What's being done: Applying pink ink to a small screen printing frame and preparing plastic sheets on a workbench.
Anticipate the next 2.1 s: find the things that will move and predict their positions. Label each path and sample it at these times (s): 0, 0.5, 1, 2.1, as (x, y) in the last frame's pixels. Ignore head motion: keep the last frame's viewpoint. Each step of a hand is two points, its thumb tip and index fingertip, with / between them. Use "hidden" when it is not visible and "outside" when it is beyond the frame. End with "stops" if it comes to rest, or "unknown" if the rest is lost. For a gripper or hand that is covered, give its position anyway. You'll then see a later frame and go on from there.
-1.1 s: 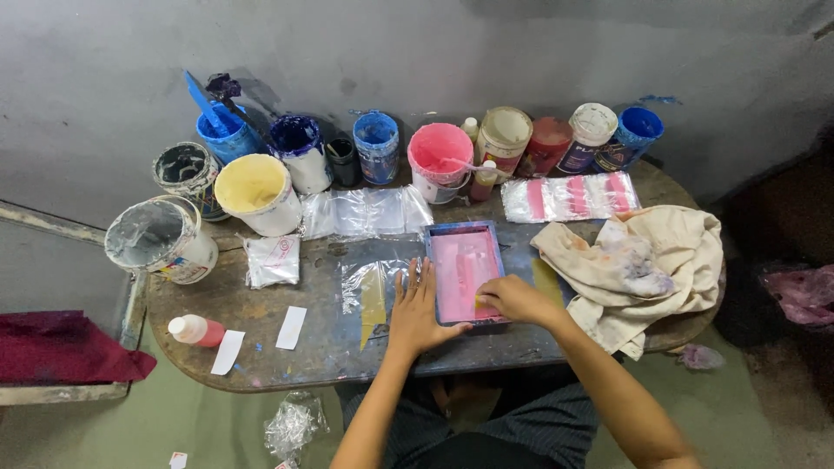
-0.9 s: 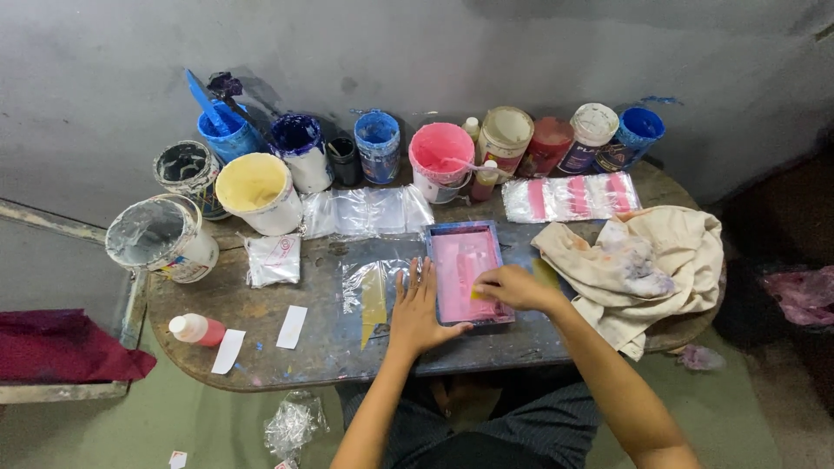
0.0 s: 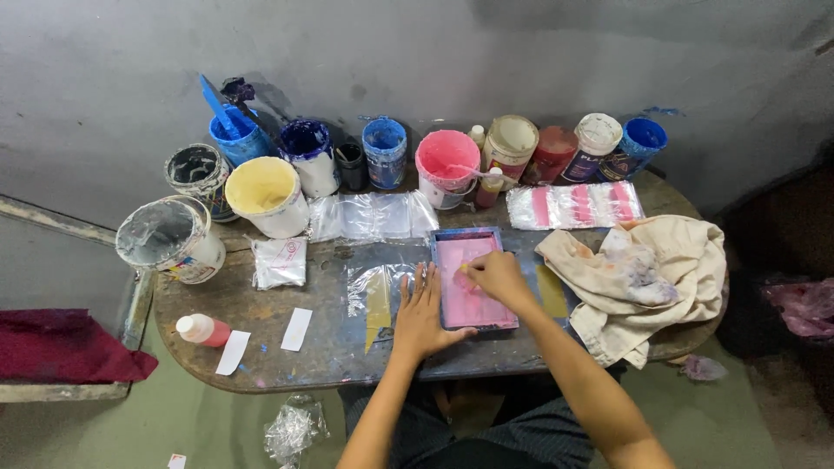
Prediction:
small yellow squeegee: (464, 272) (464, 280) (461, 281) (474, 293)
right hand: (467, 272)/(465, 276) (473, 275)/(463, 270) (474, 277)/(459, 271) (488, 294)/(473, 293)

